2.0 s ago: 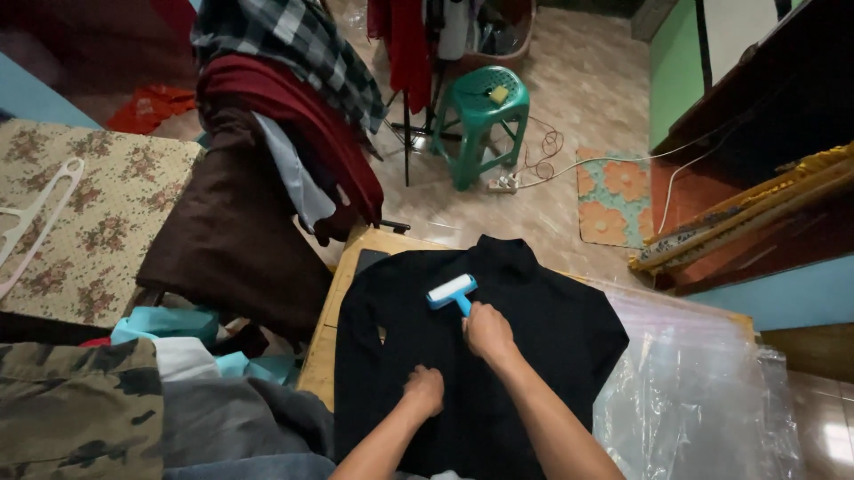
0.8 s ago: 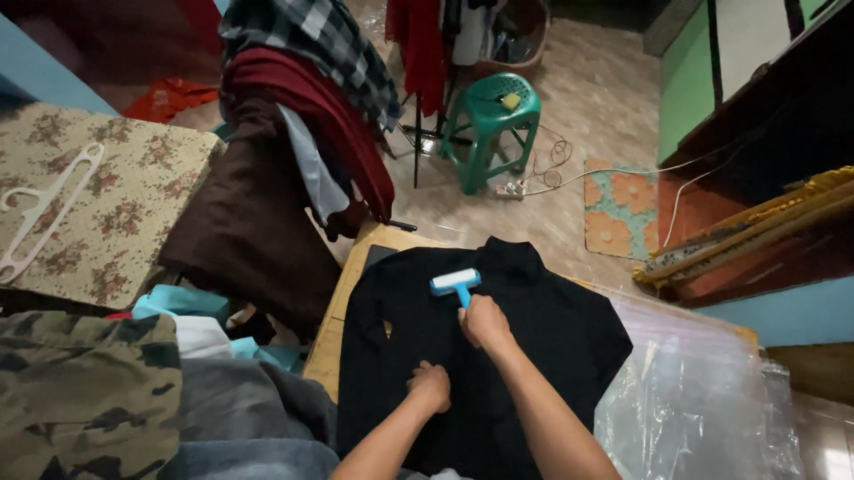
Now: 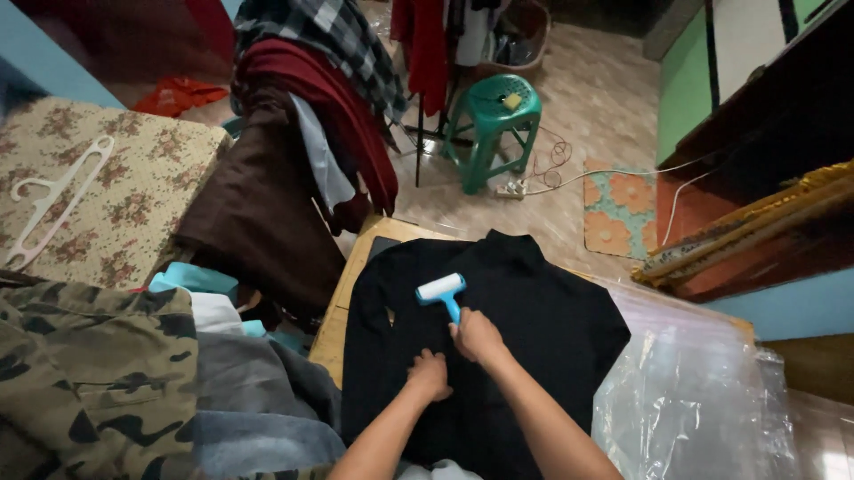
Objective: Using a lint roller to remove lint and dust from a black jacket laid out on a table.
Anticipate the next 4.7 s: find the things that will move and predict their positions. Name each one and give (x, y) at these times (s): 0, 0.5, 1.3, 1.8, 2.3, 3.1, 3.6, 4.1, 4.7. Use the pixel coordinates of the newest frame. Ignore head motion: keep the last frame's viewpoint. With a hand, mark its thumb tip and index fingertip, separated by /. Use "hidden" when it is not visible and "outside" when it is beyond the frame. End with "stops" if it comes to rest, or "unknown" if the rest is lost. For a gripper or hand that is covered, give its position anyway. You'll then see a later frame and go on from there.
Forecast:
blue and white lint roller: (443, 291) (489, 315) (523, 299) (506, 417) (557, 460) (589, 363) (579, 317) (588, 290) (706, 371)
left hand: (450, 392)/(438, 361) (451, 389)/(437, 359) (466, 405)/(439, 363) (452, 399)/(436, 358) (451, 396)/(445, 365) (503, 461)/(494, 385) stops
right hand: (450, 324)/(463, 322) (474, 343)/(486, 349) (502, 324)/(514, 329) (510, 439)/(517, 443) outside/(582, 470) (546, 373)/(548, 392) (541, 328)/(546, 349) (554, 321)/(563, 331) (652, 381)/(676, 392)

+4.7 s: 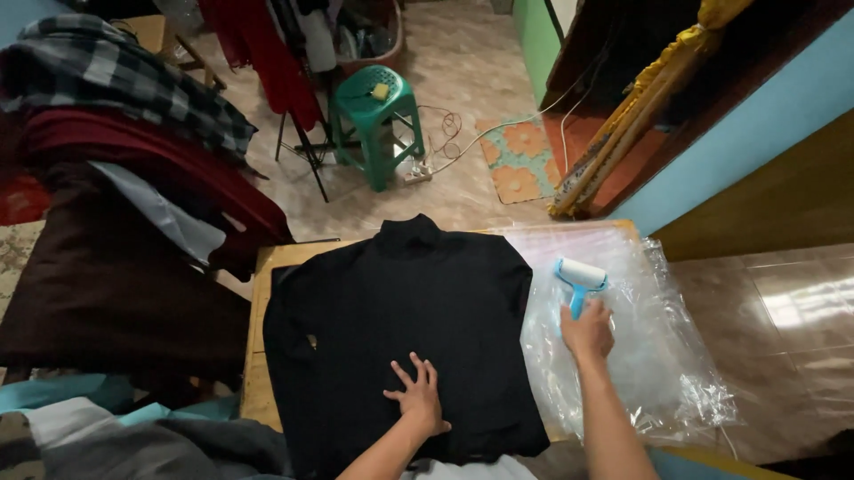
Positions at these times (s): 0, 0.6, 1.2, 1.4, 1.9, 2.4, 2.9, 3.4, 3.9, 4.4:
blue and white lint roller: (580, 280) (555, 321) stops
black jacket: (406, 343) (399, 350) (367, 372) (367, 378) (387, 417) (403, 422) (432, 410) (420, 433) (423, 356) (410, 309)
left hand: (452, 432)/(428, 364) (442, 365)/(416, 348) (382, 328)/(345, 330) (360, 339)/(354, 324) (391, 426)/(417, 405) (288, 427)/(318, 368) (229, 396)/(259, 369) (105, 386)/(135, 376) (246, 281)/(261, 274) (250, 227)/(258, 225)
right hand: (564, 304)/(588, 304) (471, 308)/(483, 310) (396, 458)/(387, 449) outside (419, 355)/(402, 317) (499, 393)/(505, 389) (621, 353)/(618, 336) (676, 335)/(669, 310) (576, 301)/(569, 295) (521, 210)/(530, 184)

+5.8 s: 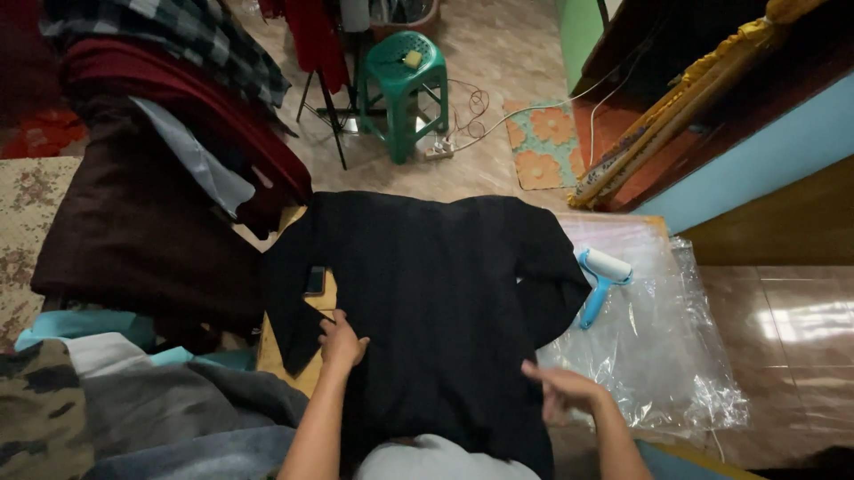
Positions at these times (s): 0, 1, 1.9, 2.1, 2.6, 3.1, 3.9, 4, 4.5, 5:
blue and white lint roller: (603, 275) (603, 275) (603, 275) (603, 275) (603, 285) (603, 293) (634, 259) (625, 241) (515, 239) (480, 246)
left hand: (366, 339)/(342, 316) (363, 345)/(331, 330) (342, 406)/(329, 404) (346, 361)/(335, 360) (340, 320)/(332, 311) (445, 335)/(448, 313) (447, 356)/(458, 317) (449, 354)/(458, 316) (448, 355)/(458, 317) (451, 360)/(456, 309)
right hand: (523, 365)/(543, 392) (549, 336)/(555, 329) (543, 415)/(553, 414) (532, 366)/(540, 375) (559, 318)/(563, 328) (584, 305)/(626, 295) (681, 282)/(675, 303) (675, 270)/(664, 277) (526, 283)/(528, 280) (485, 305)/(494, 271)

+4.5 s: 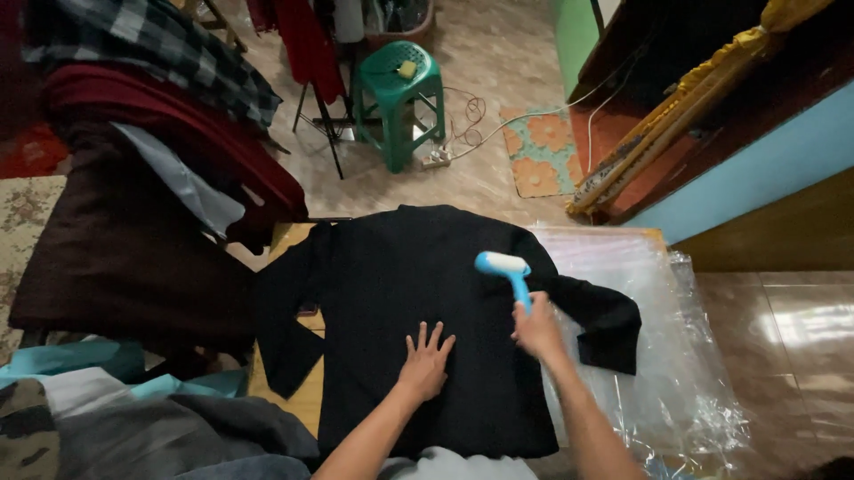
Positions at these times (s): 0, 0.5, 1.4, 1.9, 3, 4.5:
blue and white lint roller: (504, 268) (474, 275) (448, 236) (407, 265) (368, 254) (396, 292)
left hand: (443, 376)/(452, 337) (445, 382)/(450, 329) (423, 369)/(420, 316) (420, 371)/(420, 315) (382, 356)/(370, 311) (383, 356)/(357, 312)
right hand: (520, 304)/(523, 300) (480, 325)/(489, 289) (451, 281)/(460, 249) (417, 308)/(420, 277) (385, 300)/(382, 267) (405, 339)/(410, 300)

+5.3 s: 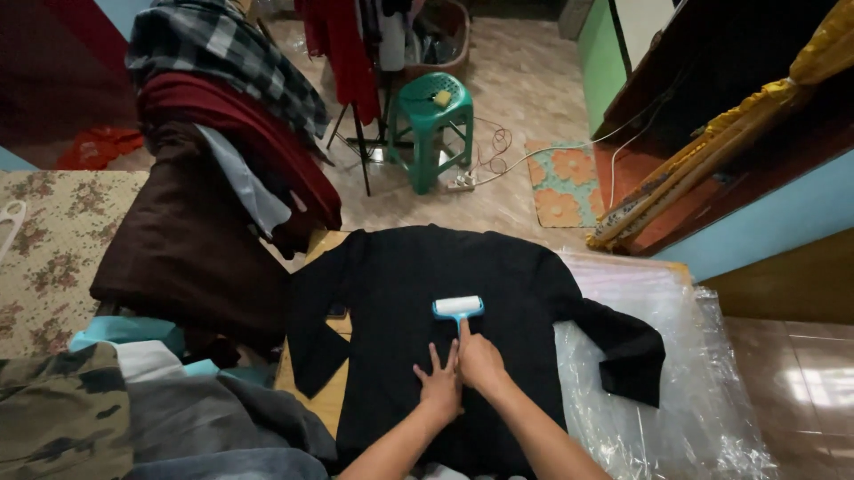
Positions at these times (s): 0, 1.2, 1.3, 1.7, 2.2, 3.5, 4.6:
blue and white lint roller: (459, 309) (494, 287) (496, 299) (505, 301) (515, 324) (502, 326) (445, 307)
left hand: (461, 414)/(464, 350) (471, 427)/(472, 363) (472, 428)/(472, 364) (471, 433)/(471, 364) (472, 434)/(474, 368) (469, 426)/(467, 364) (427, 422)/(426, 372)
right hand: (456, 349)/(462, 317) (499, 332)/(502, 298) (501, 344)/(502, 314) (509, 342)/(514, 320) (524, 365)/(524, 341) (507, 373)/(518, 367) (448, 352)/(459, 350)

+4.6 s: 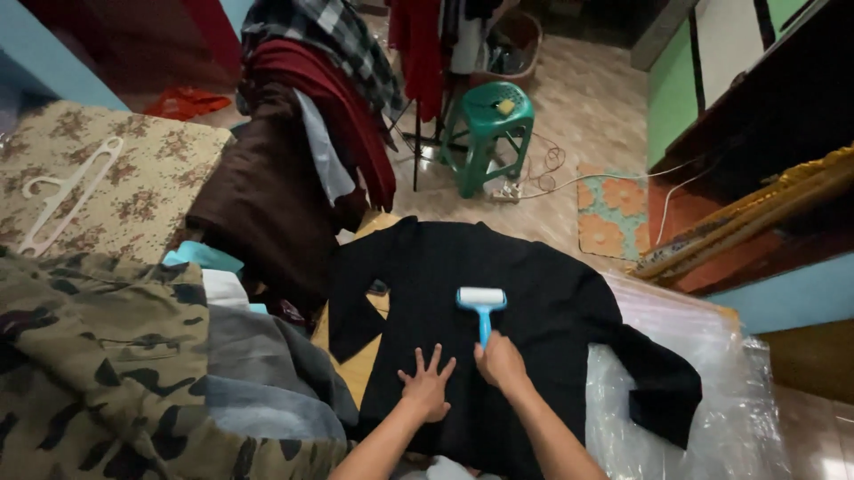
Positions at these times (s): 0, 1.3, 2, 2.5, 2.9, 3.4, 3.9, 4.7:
blue and white lint roller: (482, 301) (439, 335) (421, 330) (392, 319) (426, 370) (395, 360) (396, 367) (426, 406)
left hand: (447, 406)/(454, 359) (431, 390)/(419, 355) (386, 381)/(362, 359) (370, 388)/(355, 376) (368, 398)/(358, 383) (396, 423)/(374, 410) (353, 404)/(361, 405) (357, 401)/(360, 402)
right hand: (477, 345)/(488, 345) (458, 377)/(463, 373) (449, 369)/(452, 345) (416, 364)/(422, 344) (468, 400)/(466, 393) (427, 389)/(426, 371) (431, 393)/(432, 385) (474, 410)/(470, 411)

